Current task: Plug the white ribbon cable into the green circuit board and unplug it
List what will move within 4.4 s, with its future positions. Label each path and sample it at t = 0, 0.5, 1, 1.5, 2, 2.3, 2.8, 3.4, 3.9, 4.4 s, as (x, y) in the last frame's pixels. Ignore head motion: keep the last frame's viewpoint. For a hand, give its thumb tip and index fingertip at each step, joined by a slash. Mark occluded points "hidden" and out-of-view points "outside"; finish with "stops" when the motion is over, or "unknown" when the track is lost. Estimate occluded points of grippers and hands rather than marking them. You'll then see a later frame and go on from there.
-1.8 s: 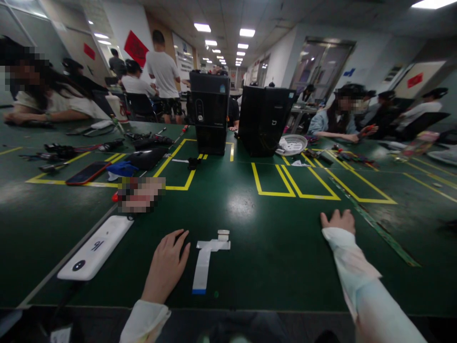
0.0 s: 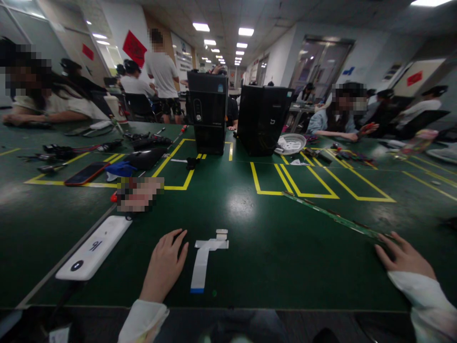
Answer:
long green circuit board: (339, 219) (337, 218) (323, 217) (311, 216) (275, 213) (252, 213) (217, 211) (217, 210) (206, 217) (206, 219)
left hand: (187, 243)/(186, 231) (187, 243)/(187, 231) (187, 244)/(186, 231) (187, 244)/(187, 231) (187, 244)/(186, 231) (187, 243)/(186, 231) (187, 243)/(186, 231) (187, 244)/(186, 231) (188, 244)/(188, 231) (226, 251)/(229, 237)

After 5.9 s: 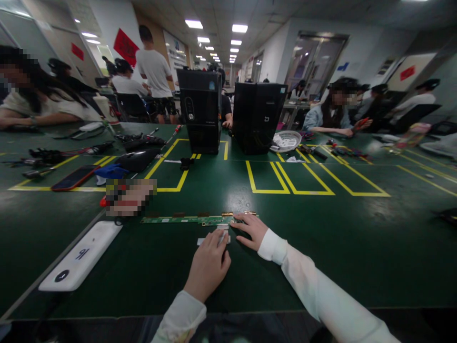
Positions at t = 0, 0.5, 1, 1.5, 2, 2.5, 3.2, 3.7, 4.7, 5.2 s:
long green circuit board: (199, 220) (199, 220) (200, 219) (200, 219) (200, 217) (199, 214) (201, 206) (202, 206) (202, 211) (201, 215)
left hand: (225, 251)/(230, 235) (228, 249)/(230, 234) (228, 248)/(229, 233) (229, 247)/(228, 232) (234, 246)/(229, 231) (236, 247)/(230, 230) (237, 253)/(230, 230) (238, 253)/(230, 227) (236, 248)/(229, 229) (198, 248)/(198, 233)

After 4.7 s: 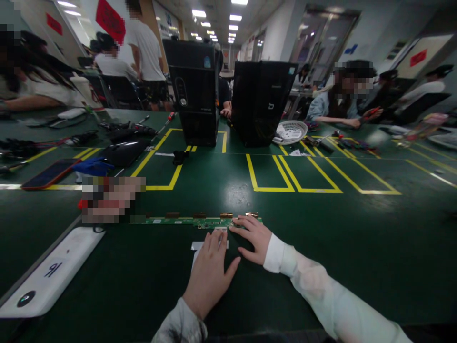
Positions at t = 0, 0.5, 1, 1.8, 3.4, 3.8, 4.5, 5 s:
long green circuit board: (195, 221) (194, 226) (193, 234) (276, 257) (399, 255) stops
white ribbon cable: (199, 252) (200, 258) (201, 259) (276, 260) (345, 227) (309, 238) (214, 269) (202, 263)
left hand: (236, 256)/(228, 234) (193, 258)/(193, 239) (186, 254)/(187, 239) stops
right hand: (241, 250)/(230, 229) (239, 245)/(231, 227) (226, 254)/(218, 236) (301, 256)/(290, 241) (362, 236)/(367, 232) unknown

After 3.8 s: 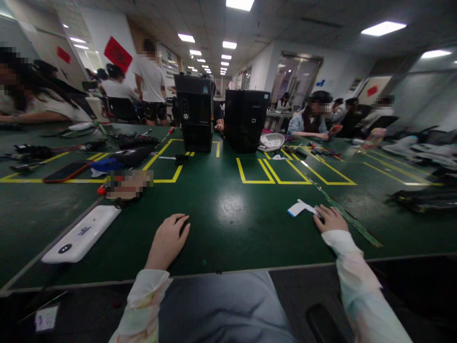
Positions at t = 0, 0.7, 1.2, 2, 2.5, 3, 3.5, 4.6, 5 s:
long green circuit board: (336, 205) (336, 205) (336, 205) (336, 205) (333, 204) (303, 201) (270, 195) (199, 201) (204, 200)
white ribbon cable: (286, 214) (211, 235) (202, 231) (200, 233) (200, 233) (200, 233) (200, 233) (200, 233) (208, 229)
left hand: (189, 224)/(189, 218) (189, 224)/(189, 217) (190, 224)/(190, 217) (190, 225)/(190, 218) (190, 225)/(190, 218) (190, 225)/(191, 218) (191, 226)/(191, 218) (192, 225)/(192, 216) (218, 229)/(221, 216)

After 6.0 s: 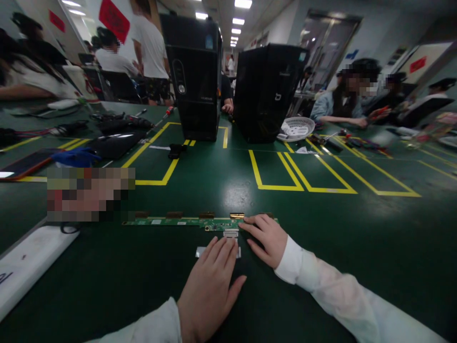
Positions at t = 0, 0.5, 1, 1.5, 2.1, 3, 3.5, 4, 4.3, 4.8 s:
long green circuit board: (201, 222) (201, 222) (201, 222) (202, 222) (202, 222) (201, 224) (202, 227) (202, 227) (202, 230) (264, 222)
white ribbon cable: (206, 256) (206, 258) (205, 257) (206, 258) (207, 258) (216, 254) (210, 268) (210, 266) (209, 268) (275, 261)
left hand: (244, 274)/(240, 246) (245, 276)/(242, 248) (245, 276)/(242, 249) (245, 275)/(242, 247) (243, 275)/(241, 247) (243, 266)/(243, 240) (183, 273)/(178, 247) (177, 271)/(174, 249) stops
right hand: (249, 239)/(239, 226) (250, 240)/(239, 226) (250, 240)/(239, 226) (250, 240)/(239, 226) (249, 243)/(239, 227) (248, 243)/(239, 226) (245, 250)/(235, 233) (237, 260)/(227, 240) (238, 262)/(228, 241) (303, 253)/(289, 240)

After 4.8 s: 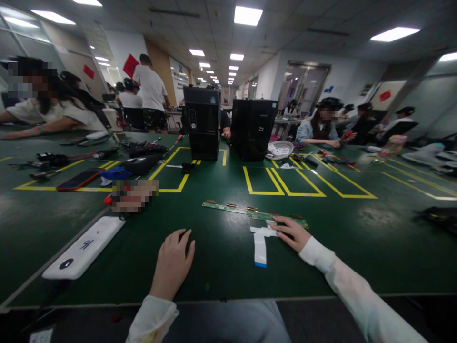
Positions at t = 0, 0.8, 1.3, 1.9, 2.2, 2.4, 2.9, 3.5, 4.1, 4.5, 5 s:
long green circuit board: (252, 213) (338, 220) (346, 216) stops
white ribbon cable: (260, 239) (324, 227) (324, 215) (323, 212) (324, 218) (321, 216) (264, 220) (198, 254) (194, 256) stops
left hand: (192, 241)/(191, 231) (193, 241)/(191, 231) (193, 241)/(190, 231) (193, 242)/(190, 231) (193, 242)/(190, 231) (193, 242)/(190, 231) (193, 242)/(191, 231) (183, 237)/(187, 231) (185, 240)/(188, 234) stops
right hand: (280, 234)/(271, 227) (347, 239)/(342, 229) (339, 228)/(345, 225) (337, 224)/(343, 224) (339, 226)/(345, 228) (335, 226)/(340, 223) (281, 227)/(276, 217) (223, 256)/(214, 239) (261, 234)/(262, 215) (346, 230)/(366, 227) (345, 230)/(359, 231)

